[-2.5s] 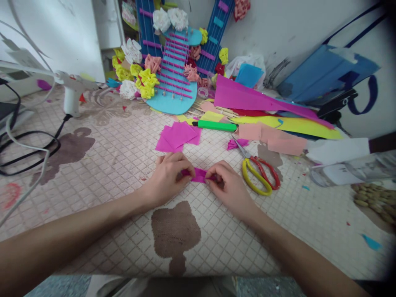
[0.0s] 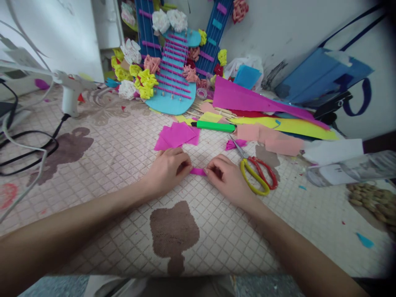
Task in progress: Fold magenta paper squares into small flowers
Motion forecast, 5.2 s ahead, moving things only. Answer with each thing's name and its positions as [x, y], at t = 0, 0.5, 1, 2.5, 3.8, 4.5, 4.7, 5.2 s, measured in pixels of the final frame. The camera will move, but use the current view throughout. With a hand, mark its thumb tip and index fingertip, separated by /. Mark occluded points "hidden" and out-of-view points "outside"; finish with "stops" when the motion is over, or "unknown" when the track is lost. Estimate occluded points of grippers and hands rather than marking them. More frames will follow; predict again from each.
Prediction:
pleated magenta paper strip: [197, 172] [196, 171] [191, 171] [193, 171] [197, 173] [195, 175] [197, 166] [236, 143]
left hand: [189, 167]/[187, 170] [187, 166]/[188, 167] [197, 175]/[194, 168] [189, 174]/[193, 168] [197, 173]/[193, 178] [196, 172]/[192, 176] [196, 164]/[190, 170] [239, 139]/[234, 140]
right hand: [209, 171]/[209, 175] [208, 171]/[208, 172] [207, 172]/[207, 175] [203, 170]/[200, 173] [199, 174]/[201, 179] [204, 171]/[203, 176] [230, 161]/[226, 162] [249, 169]/[255, 162]

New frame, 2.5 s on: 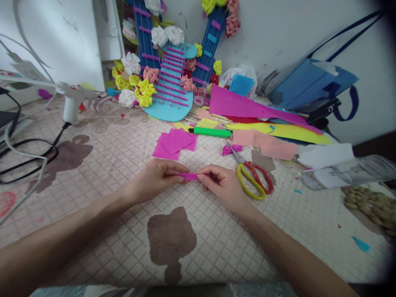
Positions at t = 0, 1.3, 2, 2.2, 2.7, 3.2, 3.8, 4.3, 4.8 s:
pleated magenta paper strip: [190, 177] [193, 179] [192, 181] [194, 172] [233, 148] stops
yellow and red scissors: [247, 170] [247, 170] [247, 170] [247, 170] [248, 170] [258, 162] [250, 167] [244, 169] [244, 169]
left hand: [186, 180]/[191, 173] [194, 179]/[190, 184] [193, 178]/[190, 182] [193, 169]/[188, 176] [235, 145]/[231, 146] [229, 146]/[226, 146] [219, 151]/[220, 150] [190, 169]/[193, 170] [188, 174]/[195, 175]
right hand: [200, 176]/[197, 179] [195, 180]/[197, 184] [200, 177]/[200, 181] [226, 166]/[222, 168] [245, 174]/[251, 166] [257, 170]/[269, 167] [240, 165]/[238, 172] [190, 169]/[194, 180] [193, 173]/[196, 187]

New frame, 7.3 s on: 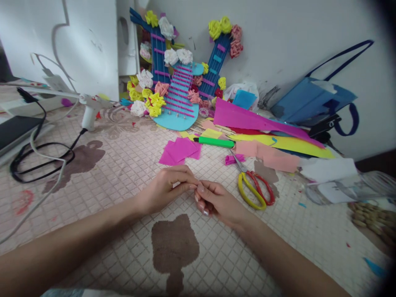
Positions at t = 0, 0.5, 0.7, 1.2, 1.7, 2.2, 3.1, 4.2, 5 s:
magenta paper square: [179, 150] [179, 150] [179, 150] [179, 150] [179, 150] [179, 150] [179, 150] [180, 147] [190, 174]
left hand: [195, 185]/[200, 190] [196, 186]/[200, 191] [196, 185]/[200, 191] [196, 183]/[199, 191] [196, 183]/[200, 189] [197, 183]/[201, 188] [197, 183]/[199, 190] [176, 155]/[177, 155] [199, 195]/[204, 193]
right hand: [197, 185]/[198, 200] [196, 185]/[198, 199] [196, 184]/[198, 199] [197, 184]/[199, 199] [197, 184]/[198, 199] [197, 183]/[198, 199] [197, 184]/[198, 200] [205, 176]/[204, 179] [194, 191]/[196, 185]

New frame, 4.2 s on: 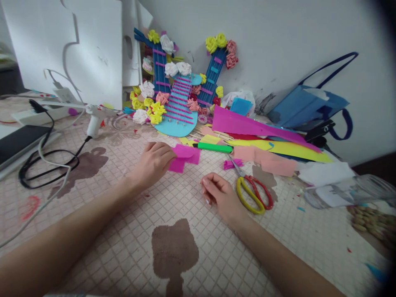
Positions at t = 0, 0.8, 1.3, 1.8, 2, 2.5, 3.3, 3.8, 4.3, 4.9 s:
magenta paper square: [180, 153] [189, 179] [186, 183] stops
left hand: [176, 160]/[177, 161] [198, 199]/[203, 197] [197, 192]/[206, 190] [196, 190]/[205, 192] [197, 191]/[204, 191] [199, 195]/[203, 192] [202, 195]/[202, 191] stops
right hand: [204, 181]/[203, 184] [193, 195]/[196, 190] [197, 190]/[196, 191] [197, 190]/[196, 191] [197, 190]/[195, 191] [196, 190]/[196, 192] stops

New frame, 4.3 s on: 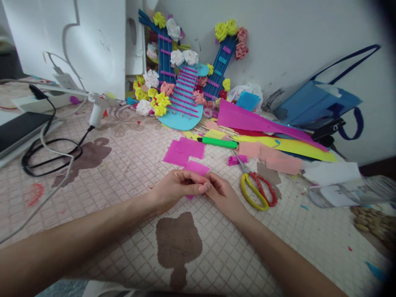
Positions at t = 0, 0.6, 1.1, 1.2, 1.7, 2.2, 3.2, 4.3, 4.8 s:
left hand: [209, 190]/[207, 185] [208, 188]/[207, 185] [209, 187]/[207, 187] [207, 182]/[205, 187] [203, 183]/[206, 182] [197, 176]/[197, 182] [183, 168]/[187, 157] [188, 186]/[192, 182] [187, 185]/[186, 186]
right hand: [202, 182]/[202, 189] [202, 181]/[202, 189] [201, 182]/[203, 189] [202, 181]/[203, 189] [203, 179]/[204, 188] [202, 180]/[204, 190] [205, 178]/[204, 185] [208, 190]/[205, 191] [209, 189]/[206, 191]

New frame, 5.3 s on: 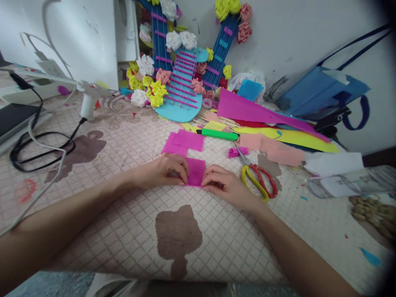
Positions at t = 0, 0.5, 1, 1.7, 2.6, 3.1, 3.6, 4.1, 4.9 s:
left hand: [185, 184]/[186, 186] [183, 180]/[185, 182] [189, 181]/[193, 180] [189, 180]/[190, 184] [186, 177]/[186, 180] [185, 176]/[185, 179] [186, 176]/[186, 179] [187, 177]/[188, 178] [190, 192]/[189, 180]
right hand: [205, 188]/[203, 190] [207, 185]/[204, 188] [201, 182]/[198, 184] [201, 184]/[197, 183] [198, 182]/[198, 183] [198, 180]/[197, 182] [200, 180]/[198, 183] [199, 181]/[196, 183] [195, 187]/[195, 182]

